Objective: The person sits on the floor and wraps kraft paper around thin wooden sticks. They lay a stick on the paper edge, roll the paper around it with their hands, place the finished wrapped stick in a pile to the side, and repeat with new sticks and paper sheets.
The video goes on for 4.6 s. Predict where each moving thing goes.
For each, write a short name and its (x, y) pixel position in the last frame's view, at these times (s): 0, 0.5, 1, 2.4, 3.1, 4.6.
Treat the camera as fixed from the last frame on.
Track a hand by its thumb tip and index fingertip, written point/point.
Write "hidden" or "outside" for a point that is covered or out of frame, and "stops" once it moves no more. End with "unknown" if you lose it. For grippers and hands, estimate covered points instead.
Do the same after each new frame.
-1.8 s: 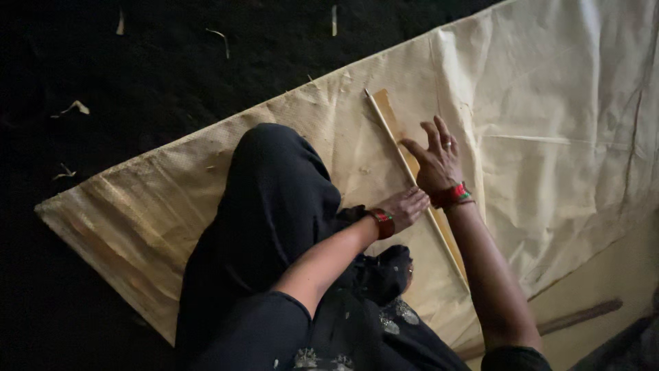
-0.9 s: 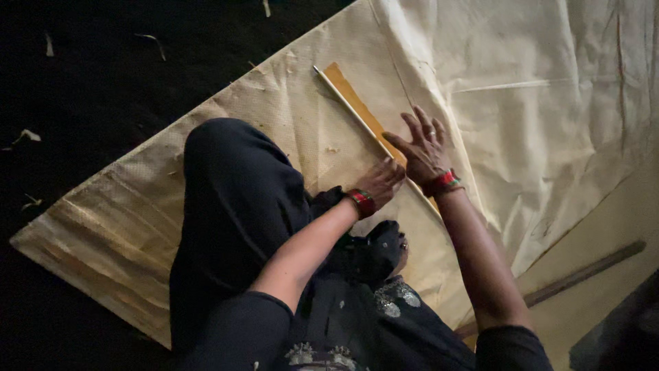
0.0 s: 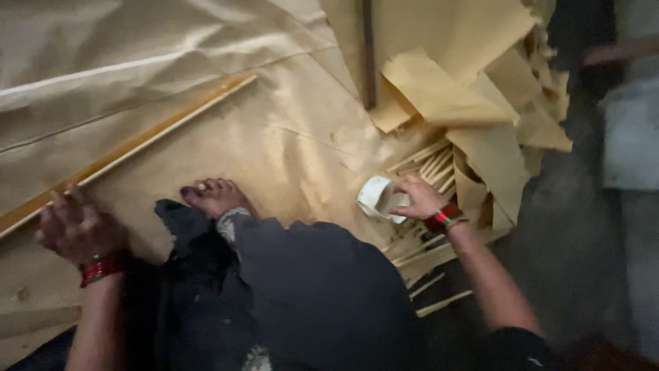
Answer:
thin stick rolled in kraft paper: (88, 177) (74, 181) (97, 173) (112, 174) (131, 163) (117, 172)
left hand: (84, 210)/(74, 191) (84, 209)/(66, 185) (109, 186)/(87, 161) (127, 193)/(102, 170) (122, 198)/(101, 177) (128, 198)/(101, 174)
right hand: (393, 214)/(395, 193) (366, 223)/(371, 194) (362, 156)/(344, 139) (196, 96)/(185, 116) (264, 57)/(248, 82) (163, 127)/(140, 147)

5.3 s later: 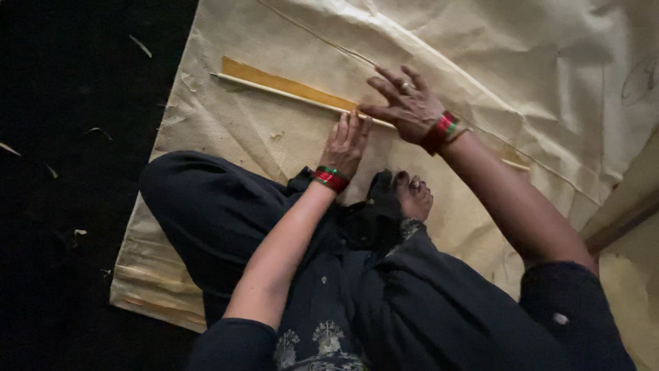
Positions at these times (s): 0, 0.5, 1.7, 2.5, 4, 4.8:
thin stick rolled in kraft paper: (369, 120) (371, 120) (372, 118) (367, 118) (407, 18) (382, 157)
left hand: (357, 138)/(367, 114) (360, 141)/(369, 116) (364, 140)/(369, 117) (354, 137)/(363, 112) (402, 21)/outside (352, 122)/(346, 88)
right hand: (398, 111)/(369, 109) (382, 106)/(354, 105) (341, 93)/(325, 93) (441, 125)/(438, 114) (492, 0)/outside (450, 174)/(491, 164)

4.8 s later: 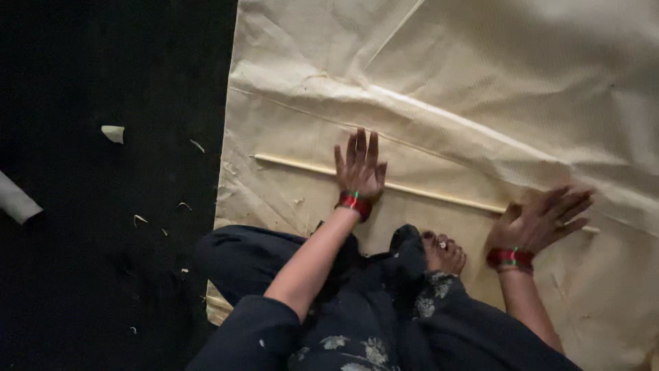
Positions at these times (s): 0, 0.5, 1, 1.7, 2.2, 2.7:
thin stick rolled in kraft paper: (422, 193) (427, 159) (419, 212) (420, 184) (423, 196) (436, 160)
left hand: (384, 162)/(372, 131) (359, 144)/(339, 128) (334, 174)/(312, 149) (335, 167)/(312, 147) (332, 140)/(308, 111) (319, 136)/(300, 122)
right hand: (514, 201)/(567, 190) (512, 186)/(582, 158) (518, 228)/(573, 214) (517, 227)/(564, 210) (553, 200)/(610, 188) (558, 207)/(596, 185)

